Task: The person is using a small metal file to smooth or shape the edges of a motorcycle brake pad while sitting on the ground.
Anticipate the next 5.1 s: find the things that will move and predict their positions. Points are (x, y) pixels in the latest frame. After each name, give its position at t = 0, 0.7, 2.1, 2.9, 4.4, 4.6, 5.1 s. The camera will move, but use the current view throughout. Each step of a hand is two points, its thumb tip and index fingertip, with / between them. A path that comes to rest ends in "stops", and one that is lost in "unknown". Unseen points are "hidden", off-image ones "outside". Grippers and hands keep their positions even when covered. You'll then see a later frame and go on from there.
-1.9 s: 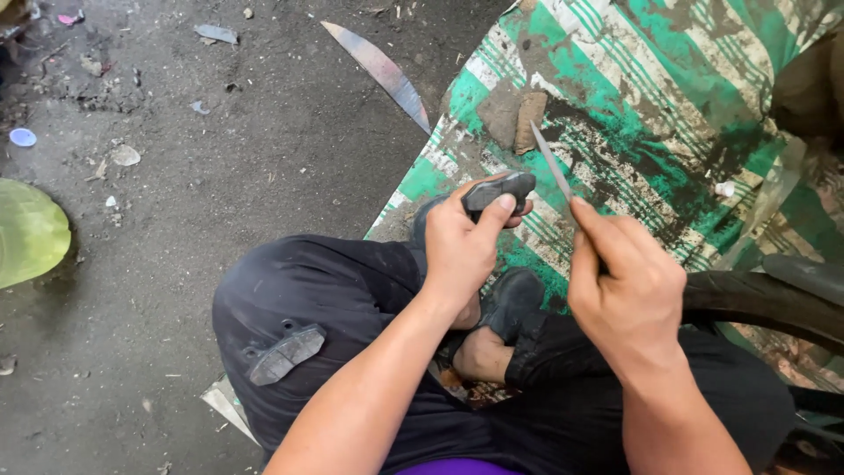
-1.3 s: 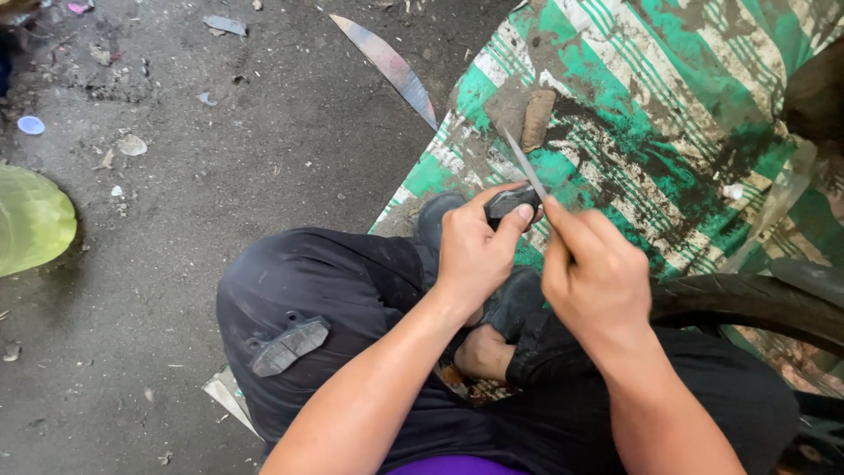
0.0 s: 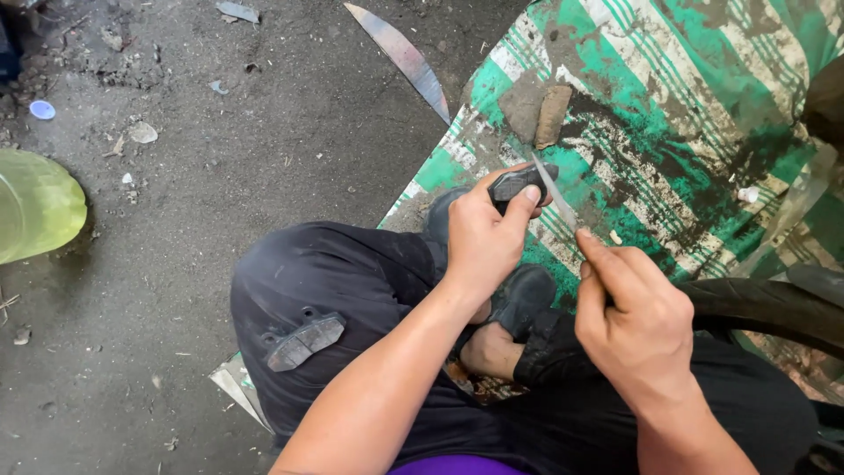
dark brake pad: (522, 183) (527, 181) (509, 176) (511, 173) (512, 172) (519, 174) (503, 169)
small metal file with black and yellow handle: (568, 215) (565, 211) (561, 202) (555, 211) (551, 198) (547, 210) (561, 190)
left hand: (528, 194)/(532, 175) (533, 195)/(539, 170) (516, 184)/(521, 159) (514, 181)/(516, 155) (517, 182)/(520, 158) (528, 185)/(529, 162) (508, 176)/(511, 151)
right hand: (594, 266)/(584, 234) (595, 269)/(584, 237) (590, 249)/(572, 225) (584, 256)/(567, 232) (577, 247)/(559, 219) (572, 253)/(556, 230) (590, 238)/(571, 215)

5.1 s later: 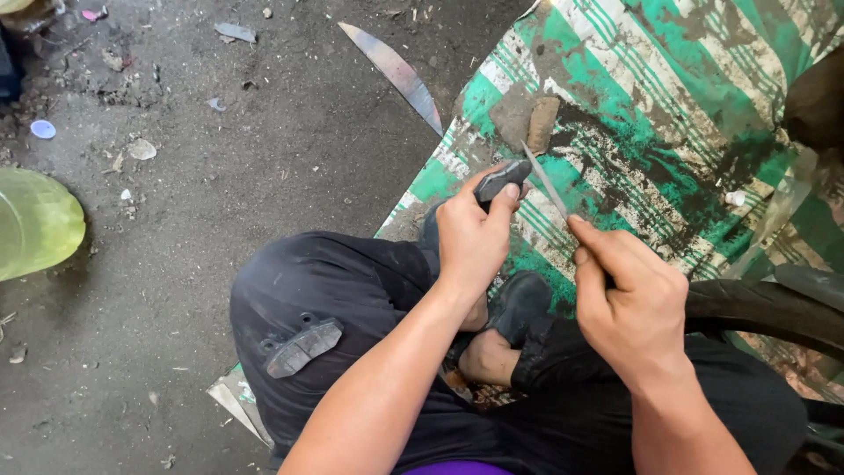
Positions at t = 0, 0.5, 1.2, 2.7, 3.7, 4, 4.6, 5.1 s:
dark brake pad: (502, 181) (525, 190) (519, 188) (512, 180) (510, 176) (493, 157) (517, 122) (520, 122)
small metal file with black and yellow handle: (558, 201) (517, 176) (509, 178) (546, 204) (519, 179) (569, 168) (669, 127) (624, 142)
left hand: (507, 188)/(510, 164) (529, 195)/(536, 192) (524, 199)/(529, 185) (519, 193)/(514, 168) (515, 190)/(513, 169) (489, 167)/(495, 142) (513, 122)/(517, 134) (520, 121)/(516, 139)
right hand: (586, 246)/(568, 224) (543, 215)/(526, 198) (538, 217)/(517, 199) (578, 257)/(564, 227) (545, 218)/(528, 199) (580, 205)/(575, 167) (652, 180)/(672, 130) (624, 183)/(637, 135)

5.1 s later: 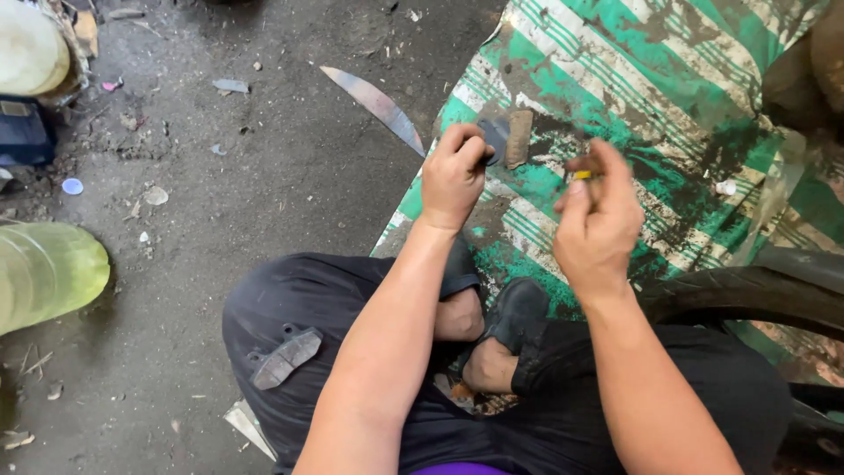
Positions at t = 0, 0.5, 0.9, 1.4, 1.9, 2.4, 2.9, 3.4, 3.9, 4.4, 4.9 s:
dark brake pad: (489, 140) (482, 139) (472, 161) (482, 154) (493, 155) (507, 169) (506, 164) (489, 162) (498, 166) (517, 177) (493, 164)
small metal file with black and yellow handle: (580, 148) (555, 154) (547, 167) (524, 193) (513, 197) (499, 165) (525, 199) (517, 203) (495, 169) (517, 180) (522, 201)
left hand: (489, 138)/(487, 155) (478, 144)/(481, 147) (479, 164)/(472, 154) (485, 169)/(485, 151) (485, 173)/(488, 142) (501, 190)/(507, 164) (500, 185)/(501, 153) (481, 180)/(483, 152) (492, 185)/(489, 161) (513, 198)/(508, 171) (485, 181)/(487, 152)
right hand: (587, 186)/(590, 139) (561, 190)/(559, 152) (577, 218)/(559, 169) (553, 248)/(532, 207) (545, 249)/(522, 212) (531, 211)/(507, 180) (553, 250)/(533, 220) (549, 247)/(529, 218) (525, 204)/(502, 182) (542, 223)/(521, 200) (555, 246)/(533, 219)

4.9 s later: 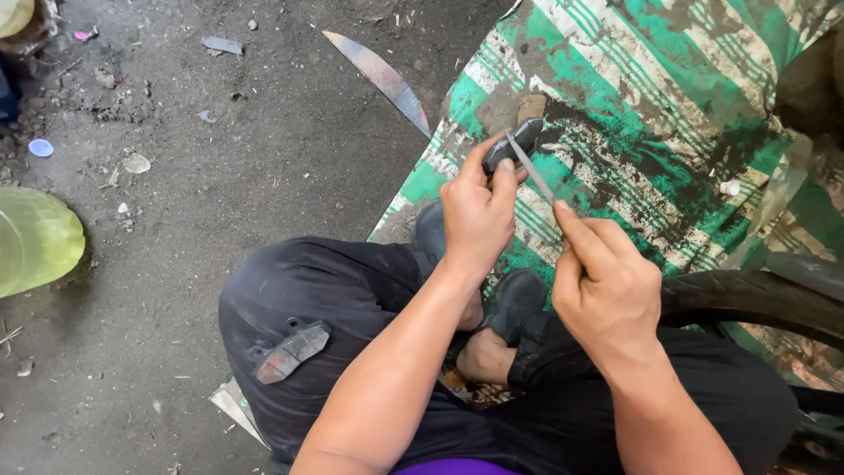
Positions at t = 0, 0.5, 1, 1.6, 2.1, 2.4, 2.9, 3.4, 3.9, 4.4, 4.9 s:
dark brake pad: (512, 145) (515, 147) (530, 158) (548, 166) (535, 151) (536, 158) (532, 145) stops
small metal file with black and yellow handle: (543, 187) (549, 166) (522, 157) (534, 165) (558, 184) (525, 158) (555, 184) (563, 176) (530, 156) (519, 154) (536, 170)
left hand: (502, 163)/(506, 132) (502, 165)/(507, 133) (531, 180)/(527, 155) (550, 182)/(553, 161) (530, 168)/(529, 147) (533, 175)/(536, 159) (524, 162)/(528, 138) (521, 164)/(530, 140) (514, 161)/(520, 138) (515, 164)/(521, 155) (518, 164)/(526, 141)
right hand: (576, 236)/(554, 207) (582, 216)/(560, 188) (554, 201)/(531, 177) (565, 209)/(543, 184) (593, 231)/(569, 203) (561, 200)/(535, 176) (586, 228)/(563, 202) (599, 222)/(572, 195) (563, 200)/(540, 174) (549, 195)/(527, 171) (565, 214)/(544, 191)

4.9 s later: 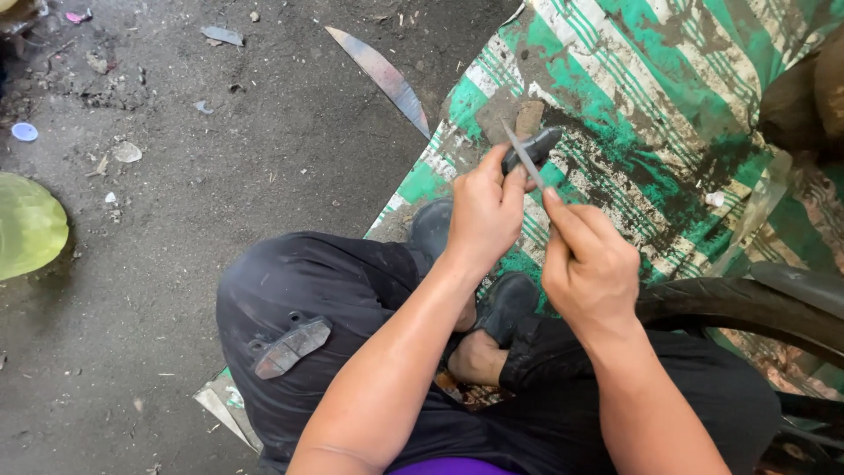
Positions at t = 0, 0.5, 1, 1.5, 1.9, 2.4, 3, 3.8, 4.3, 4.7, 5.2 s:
dark brake pad: (531, 149) (525, 149) (517, 149) (523, 151) (524, 153) (521, 150) (521, 145) (521, 155) (520, 149) (506, 149) (494, 150)
small metal file with black and yellow handle: (535, 174) (543, 191) (552, 181) (558, 150) (538, 178) (544, 194) (545, 195) (541, 148) (535, 188) (558, 171) (559, 150)
left hand: (518, 168)/(526, 145) (513, 168)/(519, 141) (506, 164)/(514, 136) (513, 167)/(522, 140) (516, 167)/(521, 144) (512, 166)/(518, 144) (509, 162)/(517, 134) (513, 168)/(523, 144) (508, 163)/(514, 139) (498, 162)/(505, 135) (485, 160)/(495, 139)
right hand: (562, 219)/(543, 195) (572, 236)/(551, 211) (582, 228)/(562, 200) (581, 202)/(567, 170) (565, 226)/(547, 195) (559, 241)/(548, 208) (566, 247)/(554, 212) (557, 199)/(547, 166) (549, 243)/(538, 203) (568, 228)/(562, 185) (567, 205)/(563, 166)

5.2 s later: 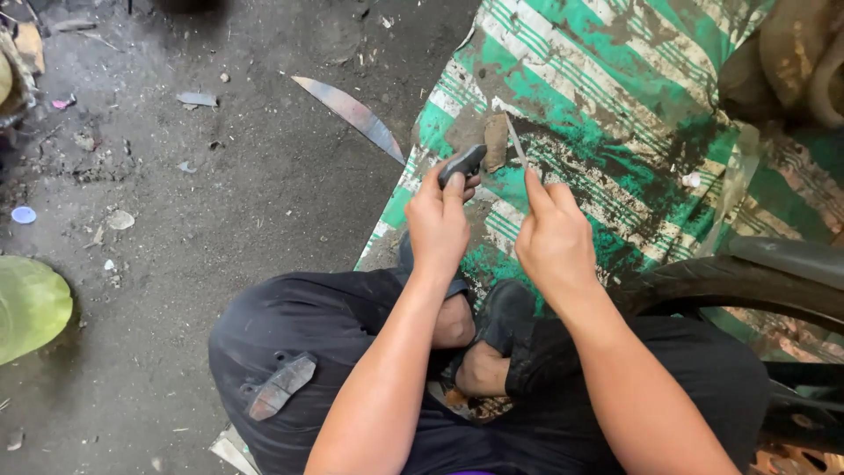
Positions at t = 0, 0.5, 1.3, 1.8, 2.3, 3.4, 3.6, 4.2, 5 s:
dark brake pad: (462, 166) (470, 170) (475, 175) (491, 170) (487, 167) (455, 157) (457, 158) (463, 162) (471, 167)
small metal file with black and yellow handle: (522, 157) (503, 161) (530, 163) (529, 176) (524, 180) (512, 188) (509, 190) (497, 197) (505, 194)
left hand: (455, 177)/(461, 156) (463, 180)/(468, 159) (474, 185)/(483, 161) (482, 183)/(502, 179) (482, 186)/(504, 185) (445, 168)/(436, 158) (448, 170)/(440, 159) (455, 172)/(452, 161) (464, 176)/(461, 164)
right hand: (538, 208)/(529, 171) (521, 210)/(506, 175) (556, 218)/(540, 177) (558, 215)/(535, 186) (558, 223)/(535, 191) (530, 240)/(521, 199) (529, 241)/(516, 201) (524, 248)/(505, 211) (529, 245)/(512, 207)

